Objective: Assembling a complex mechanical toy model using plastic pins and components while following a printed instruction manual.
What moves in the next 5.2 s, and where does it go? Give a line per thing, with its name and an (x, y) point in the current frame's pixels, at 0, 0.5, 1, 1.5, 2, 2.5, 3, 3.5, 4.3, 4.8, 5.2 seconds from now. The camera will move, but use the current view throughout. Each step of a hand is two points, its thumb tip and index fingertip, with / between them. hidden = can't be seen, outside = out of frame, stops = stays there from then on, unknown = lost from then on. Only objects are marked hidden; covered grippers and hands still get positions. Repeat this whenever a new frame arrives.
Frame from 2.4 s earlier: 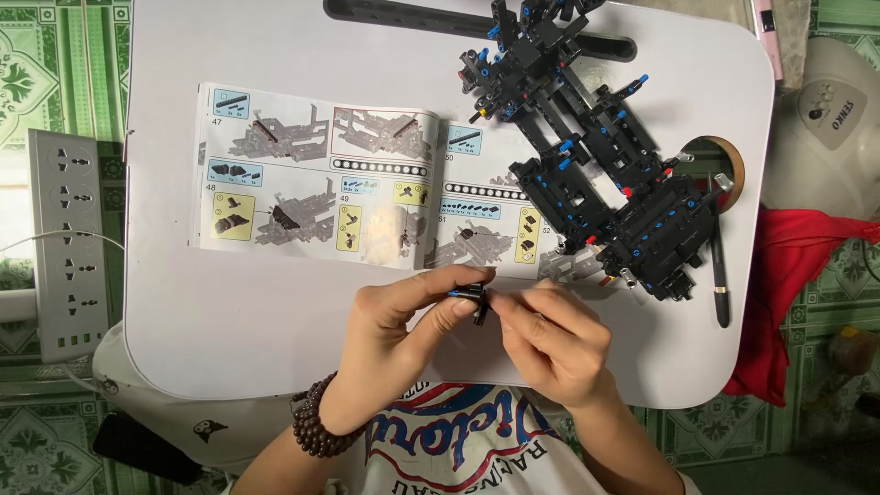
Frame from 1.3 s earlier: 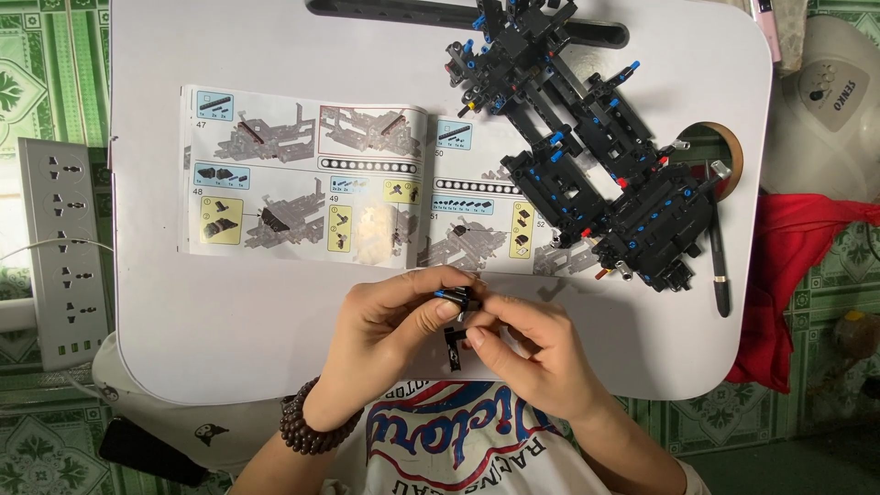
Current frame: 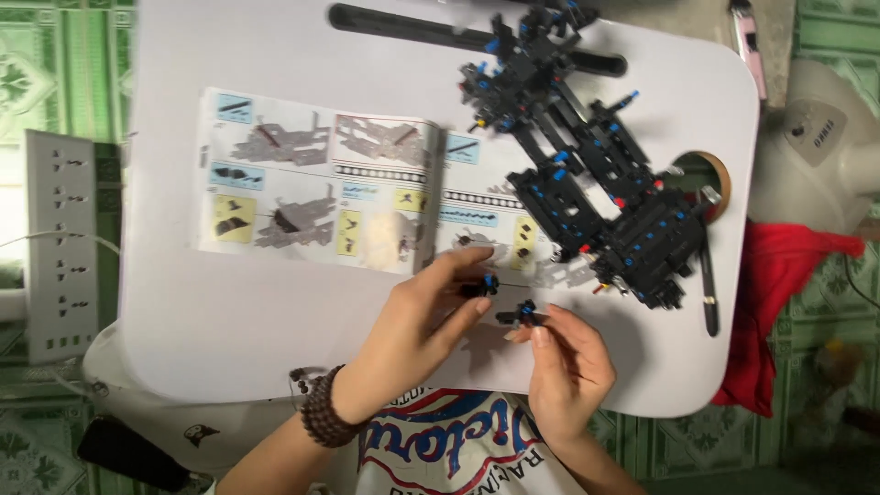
small black connector assembly with blue pins: (521, 315) (530, 308) (491, 345) (554, 324) (567, 326) (568, 316) (608, 303) (626, 286) (644, 320) (665, 329) (587, 270)
small black pointed assembly with blue pins: (481, 286) (472, 242) stops
left hand: (486, 304)/(491, 254) (471, 306)/(485, 264) (476, 341)/(496, 335) (536, 321)/(547, 321) (551, 319)/(566, 313) (552, 309)/(567, 309) (587, 303)/(597, 295) (605, 290)/(611, 280) (625, 316)/(635, 286) (648, 330)/(656, 283) (575, 298)/(584, 283)
right hand: (540, 332)/(550, 309) (545, 330)/(549, 320) (574, 369)/(567, 355) (781, 332)/(831, 272) (627, 292)/(703, 201) (639, 277)/(697, 198) (652, 280)/(693, 205) (670, 274)/(690, 206) (672, 275)/(687, 207) (687, 268)/(690, 207) (720, 248)/(707, 201)

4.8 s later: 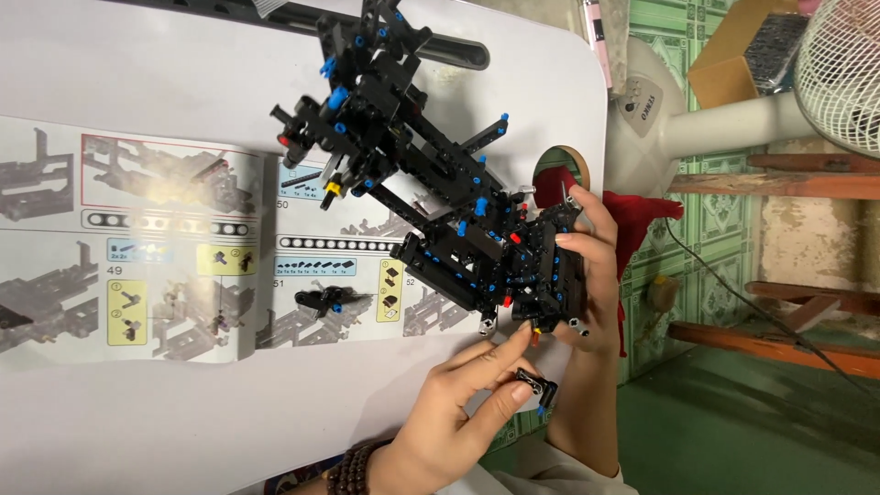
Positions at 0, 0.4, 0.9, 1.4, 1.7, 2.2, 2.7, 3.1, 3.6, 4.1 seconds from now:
black toy car chassis: (447, 199) (461, 185) (486, 172) (497, 175) (439, 211) (405, 222) (415, 218) (423, 203) (428, 173) (435, 170)
small black connector assembly with blue pins: (540, 389) (458, 331) (423, 295) stops
left hand: (524, 389)/(529, 333) (448, 363)/(456, 347) (424, 346)/(439, 324) (497, 386)/(503, 356) (494, 377)/(522, 343) (470, 360)/(490, 330) (505, 353)/(511, 332) (531, 324)/(538, 307) (581, 319)/(563, 298) (579, 286)/(598, 263)
right hand: (558, 319)/(558, 244) (586, 291)/(573, 234) (612, 294)/(583, 229) (606, 288)/(584, 232) (575, 345)/(570, 257) (549, 349)/(543, 262) (554, 347)/(539, 254) (578, 333)/(567, 238) (615, 297)/(572, 221) (638, 263)/(573, 198)

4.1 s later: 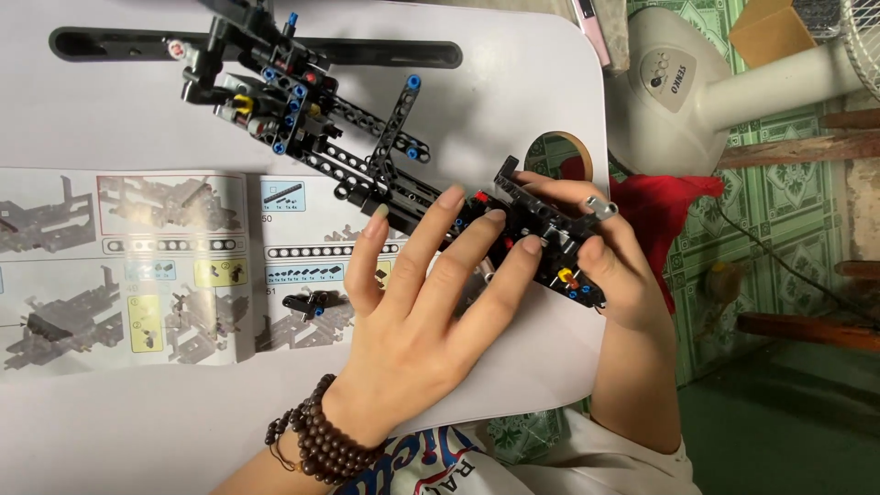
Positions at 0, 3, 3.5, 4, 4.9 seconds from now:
black toy car chassis: (392, 172) (295, 383) (316, 391) (305, 411) (360, 197)
left hand: (510, 271)/(529, 246) (90, 484)/outside (7, 426)/(104, 395) unknown
right hand: (585, 242)/(532, 183) (484, 390)/(474, 401) (516, 411)/(549, 400) (543, 382)/(536, 419) (493, 271)/(505, 195)

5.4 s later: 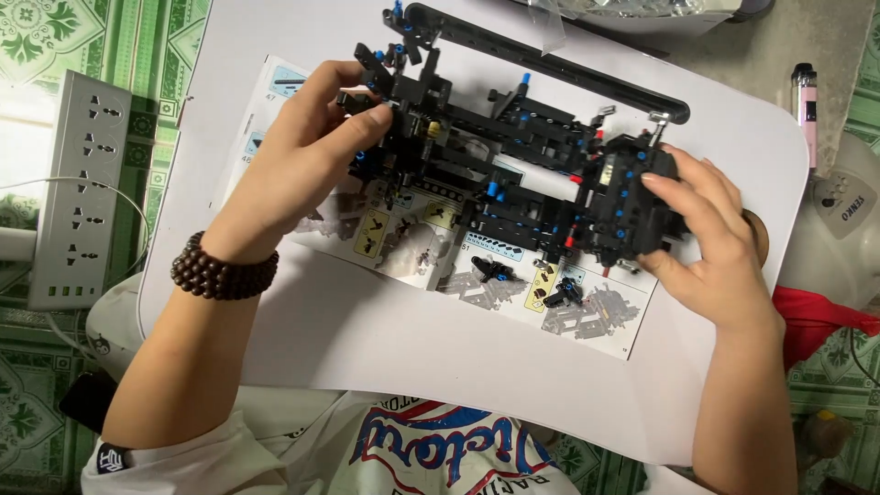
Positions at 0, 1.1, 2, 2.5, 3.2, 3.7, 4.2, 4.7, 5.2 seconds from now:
black toy car chassis: (512, 168) (480, 167) stops
small black connector assembly with blue pins: (564, 292) (564, 292) (559, 300) (560, 287) (573, 308) (568, 296) (568, 286) (570, 291) (571, 278)
left hand: (382, 111)/(374, 88) (346, 168)/(327, 131) (539, 300)/(545, 291) (546, 292)/(542, 280) (556, 306)/(543, 308) (553, 305)/(546, 299) (549, 299)/(549, 291) (555, 296)/(555, 288) (546, 283)/(548, 273)
right hand: (637, 238)/(655, 180) (571, 316)/(587, 279) (566, 315)/(575, 300) (573, 316)/(581, 282) (574, 313)/(590, 289) (574, 306)/(594, 280) (584, 295)/(596, 281) (579, 299)/(584, 272) (609, 291)/(619, 276)

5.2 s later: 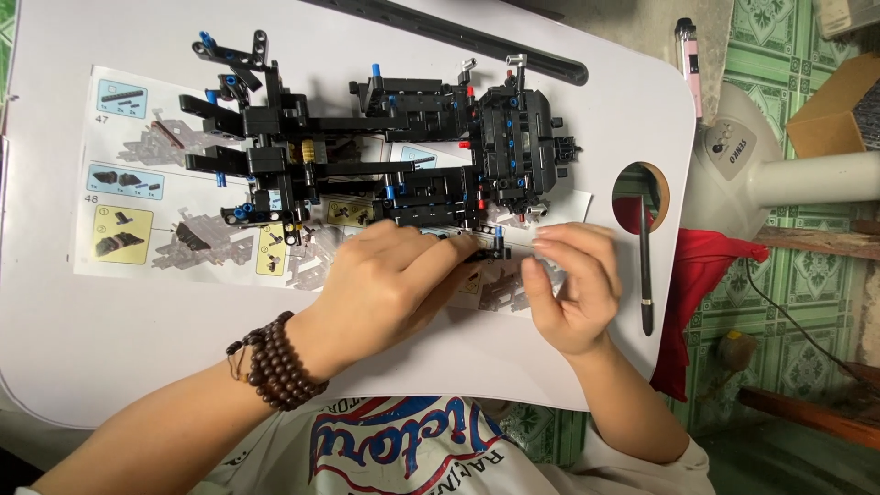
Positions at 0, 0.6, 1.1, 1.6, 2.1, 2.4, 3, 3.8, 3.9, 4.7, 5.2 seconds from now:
black toy car chassis: (389, 148) (404, 153) (459, 215) (548, 249) (527, 238) (527, 251) stops
small black connector assembly with blue pins: (492, 250) (309, 31) (392, 177) (515, 313) (497, 183) (500, 199) (557, 227) (543, 221) (542, 218) (541, 231) (536, 229)
left hand: (464, 260)/(465, 250) (287, 29)/(270, 45) (370, 179)/(348, 193) (504, 321)/(485, 320) (479, 197)/(470, 195) (491, 223)/(476, 218) (543, 233)/(531, 232) (518, 221)/(531, 221) (511, 221)/(527, 221) (533, 235)/(532, 231) (526, 232)/(527, 227)
right hand: (528, 259)/(536, 242) (488, 204)/(550, 151) (559, 181)/(592, 144) (607, 183)/(634, 152) (614, 184)/(631, 132) (561, 212)/(568, 205) (568, 230)/(567, 216) (557, 223)/(557, 213) (554, 224)/(557, 210) (547, 248)/(550, 218) (546, 242)/(544, 207)

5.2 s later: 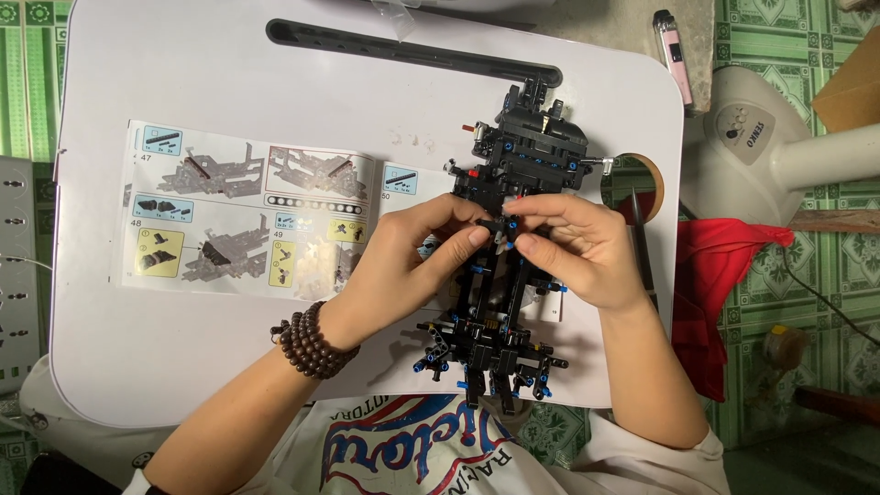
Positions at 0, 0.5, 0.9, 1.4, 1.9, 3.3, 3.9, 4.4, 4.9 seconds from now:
left hand: (484, 228)/(489, 224) (489, 242)/(487, 237) (491, 244)/(489, 240) (475, 235)/(498, 184) (491, 234)/(502, 207) (491, 275)/(503, 246) (496, 265)/(499, 241) (504, 234)/(509, 218) (493, 246)/(494, 240)
right hand: (517, 238)/(512, 205) (527, 228)/(523, 206) (526, 229)/(523, 217) (518, 230)/(523, 223) (510, 239)/(515, 232) (572, 160)/(569, 156) (563, 232)/(560, 212) (600, 213)/(607, 221) (594, 204)/(598, 209)

